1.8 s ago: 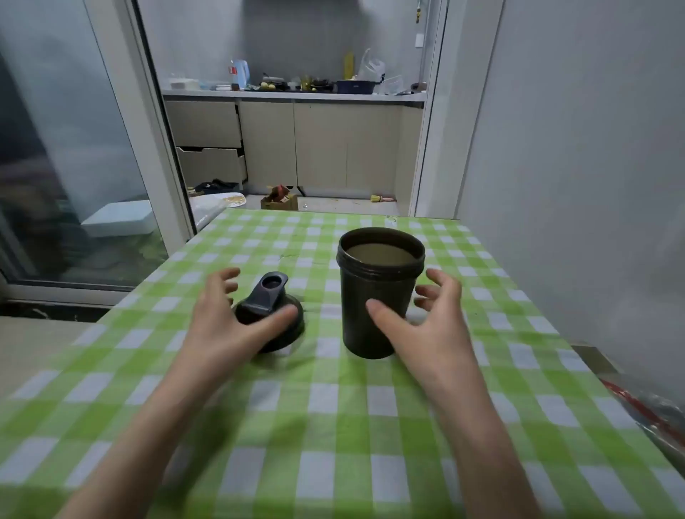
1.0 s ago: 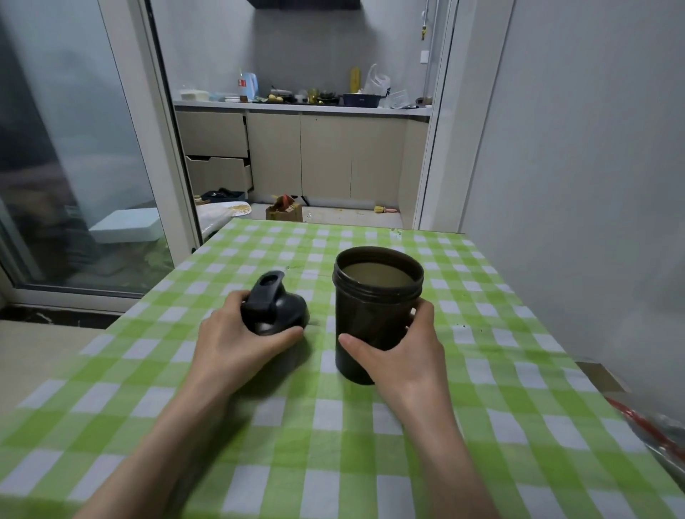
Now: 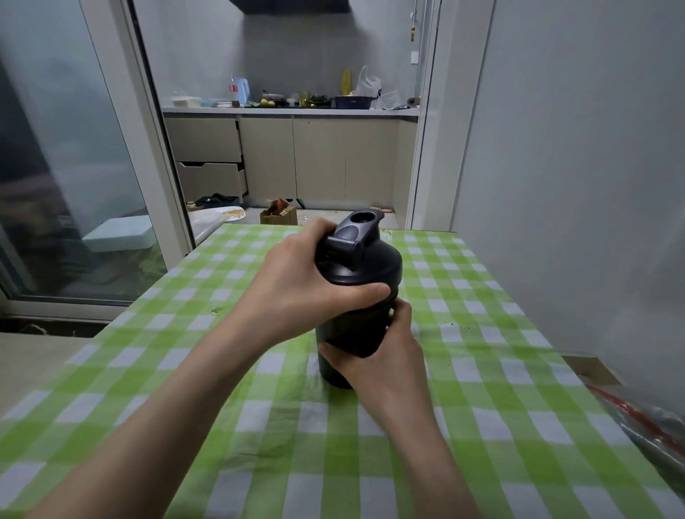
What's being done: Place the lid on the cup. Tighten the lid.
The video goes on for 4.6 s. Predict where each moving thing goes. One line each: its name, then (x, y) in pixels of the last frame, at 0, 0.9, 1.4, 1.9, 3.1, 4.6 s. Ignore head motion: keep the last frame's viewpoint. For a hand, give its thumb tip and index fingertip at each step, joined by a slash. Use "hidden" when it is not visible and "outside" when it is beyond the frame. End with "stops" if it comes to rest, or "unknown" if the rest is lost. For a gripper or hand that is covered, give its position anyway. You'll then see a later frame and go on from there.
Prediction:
black shaker lid: (359, 255) (353, 264) stops
left hand: (388, 288)/(360, 236) (374, 301)/(322, 235) (325, 273)/(336, 252) (296, 267)/(312, 267) (369, 276)/(345, 241) (395, 294)/(331, 241)
right hand: (316, 344)/(370, 293) (314, 344)/(365, 301) (315, 348)/(366, 296) (315, 348)/(369, 295) (314, 345)/(368, 296) (321, 335)/(359, 306)

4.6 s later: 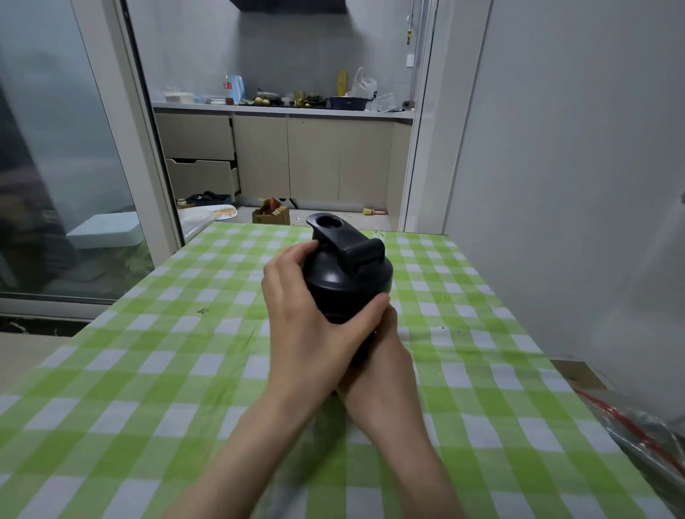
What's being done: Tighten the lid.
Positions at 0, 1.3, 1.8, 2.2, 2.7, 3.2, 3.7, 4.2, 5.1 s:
left hand: (386, 297)/(321, 242) (353, 303)/(346, 260) (391, 296)/(326, 261) (352, 292)/(313, 253) (392, 292)/(313, 240) (332, 287)/(297, 227) (397, 298)/(325, 240) (361, 303)/(309, 241) (322, 295)/(307, 264)
right hand: (309, 339)/(349, 310) (309, 341)/(349, 308) (318, 337)/(351, 311) (303, 351)/(359, 295) (319, 334)/(344, 307) (302, 353)/(358, 298) (321, 336)/(351, 310) (299, 351)/(355, 300) (302, 354)/(354, 299)

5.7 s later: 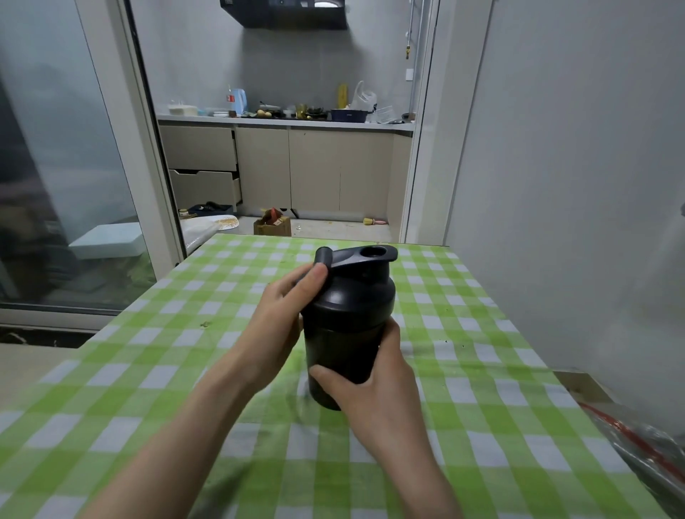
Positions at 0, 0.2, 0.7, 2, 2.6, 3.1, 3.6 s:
left hand: (333, 269)/(353, 265) (311, 272)/(305, 259) (392, 312)/(342, 252) (363, 323)/(330, 256) (385, 322)/(339, 264) (384, 327)/(340, 268) (372, 333)/(342, 269)
right hand: (306, 370)/(363, 306) (306, 372)/(359, 308) (303, 365)/(358, 312) (303, 372)/(351, 315) (306, 370)/(354, 312) (302, 371)/(354, 311) (303, 372)/(351, 318)

